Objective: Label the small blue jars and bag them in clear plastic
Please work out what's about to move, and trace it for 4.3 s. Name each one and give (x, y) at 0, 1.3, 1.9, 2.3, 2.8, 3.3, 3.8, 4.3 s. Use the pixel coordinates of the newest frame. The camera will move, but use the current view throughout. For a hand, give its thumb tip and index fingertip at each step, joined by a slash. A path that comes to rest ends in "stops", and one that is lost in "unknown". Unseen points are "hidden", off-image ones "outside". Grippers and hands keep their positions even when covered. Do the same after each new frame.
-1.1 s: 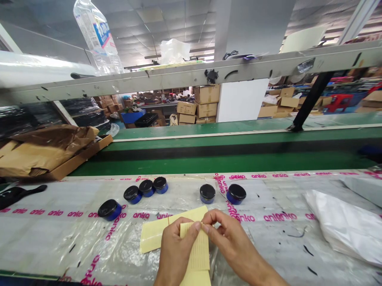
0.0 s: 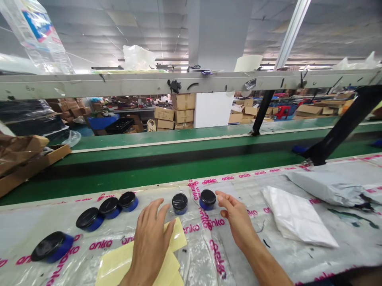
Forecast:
yellow label sheet: (171, 237) (162, 234) stops
left hand: (169, 218)/(170, 207) (210, 206)/(208, 194) stops
right hand: (217, 195)/(215, 193) (216, 195)/(212, 195) (213, 196)/(212, 202) (213, 197)/(211, 201) (213, 198)/(211, 202) (213, 198)/(210, 199) (214, 198)/(212, 199) (217, 194)/(215, 196)

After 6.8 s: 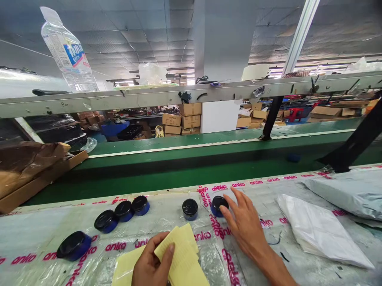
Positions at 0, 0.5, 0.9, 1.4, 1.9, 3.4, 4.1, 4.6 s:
yellow label sheet: (182, 256) (193, 265) (190, 272) (189, 274) (167, 262) (154, 233) stops
left hand: (176, 241)/(170, 237) (189, 240)/(189, 244) (190, 246)/(192, 256) (191, 245)/(190, 256) (169, 227)/(168, 233) (195, 217)/(189, 204) stops
right hand: (224, 207)/(223, 196) (200, 240)/(195, 224) (195, 241)/(191, 246) (196, 243)/(195, 251) (200, 222)/(199, 223) (196, 209)/(192, 207) (196, 210)/(193, 209) (196, 211)/(192, 211)

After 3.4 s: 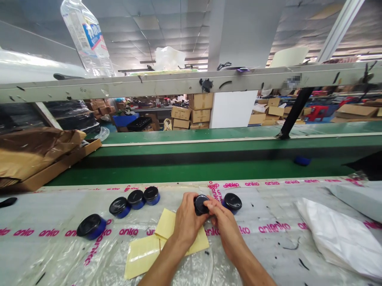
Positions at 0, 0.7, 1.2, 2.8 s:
right hand: (208, 203)/(204, 201) (209, 205)/(204, 203) (208, 205)/(203, 205) (214, 216)/(208, 197)

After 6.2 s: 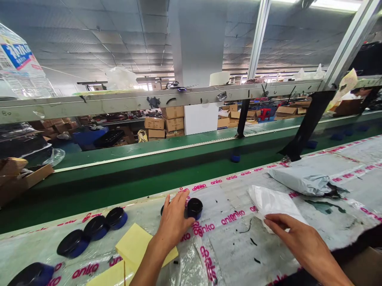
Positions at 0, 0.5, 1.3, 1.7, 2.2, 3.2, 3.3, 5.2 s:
small clear plastic bag: (267, 218) (266, 217) (234, 231) (211, 209) (196, 190) (198, 205) (197, 205) hidden
left hand: (188, 217)/(192, 193) (194, 217)/(194, 195) (226, 217)/(221, 222) (193, 207)/(199, 206) (181, 191)/(184, 191) (185, 214)/(189, 216) (185, 213)/(189, 215) unknown
right hand: (267, 220)/(265, 219) (266, 219)/(266, 220) (227, 212)/(228, 214) (225, 198)/(218, 196) (203, 190)/(201, 192) (208, 218)/(204, 220) (206, 216)/(203, 217) (288, 212)/(284, 211)

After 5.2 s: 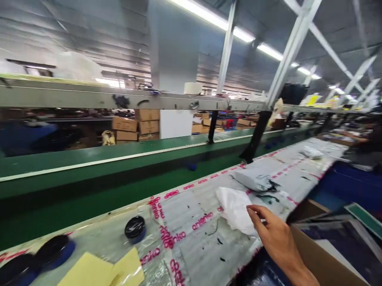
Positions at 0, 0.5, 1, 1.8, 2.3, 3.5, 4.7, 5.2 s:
small clear plastic bag: hidden hidden (234, 208) (224, 222) (165, 237) (134, 210) (137, 235) (137, 226)
right hand: (248, 211)/(245, 210) (235, 220)/(232, 220) (237, 214)/(238, 221) (229, 209)/(229, 215) (188, 199)/(189, 205) (148, 215)/(145, 218) (153, 235)/(148, 241) (152, 233)/(149, 235)

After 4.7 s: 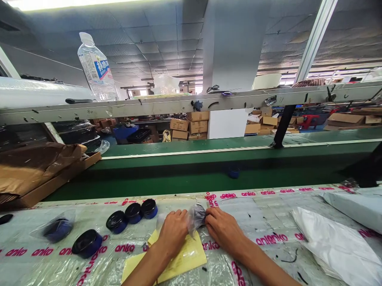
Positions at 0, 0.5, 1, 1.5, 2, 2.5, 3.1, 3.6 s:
small blue jar with black lid: (198, 216) (197, 212) (197, 209) (197, 207) (198, 207) (198, 204) (200, 210) (200, 210)
small clear plastic bag: (196, 216) (197, 209) (196, 203) (195, 200) (198, 205) (198, 196) (198, 201) (200, 209)
left hand: (183, 223)/(190, 222) (186, 216)/(187, 215) (185, 214)/(189, 213) (186, 215)/(189, 214) (187, 216)/(190, 217) (188, 205)/(189, 205) (188, 210)/(191, 211) (187, 208)/(189, 209)
right hand: (210, 223)/(206, 226) (210, 220)/(207, 221) (211, 216)/(205, 214) (211, 212)/(203, 203) (207, 217)/(204, 215) (207, 200)/(206, 206) (209, 209)/(207, 202) (211, 202)/(208, 202)

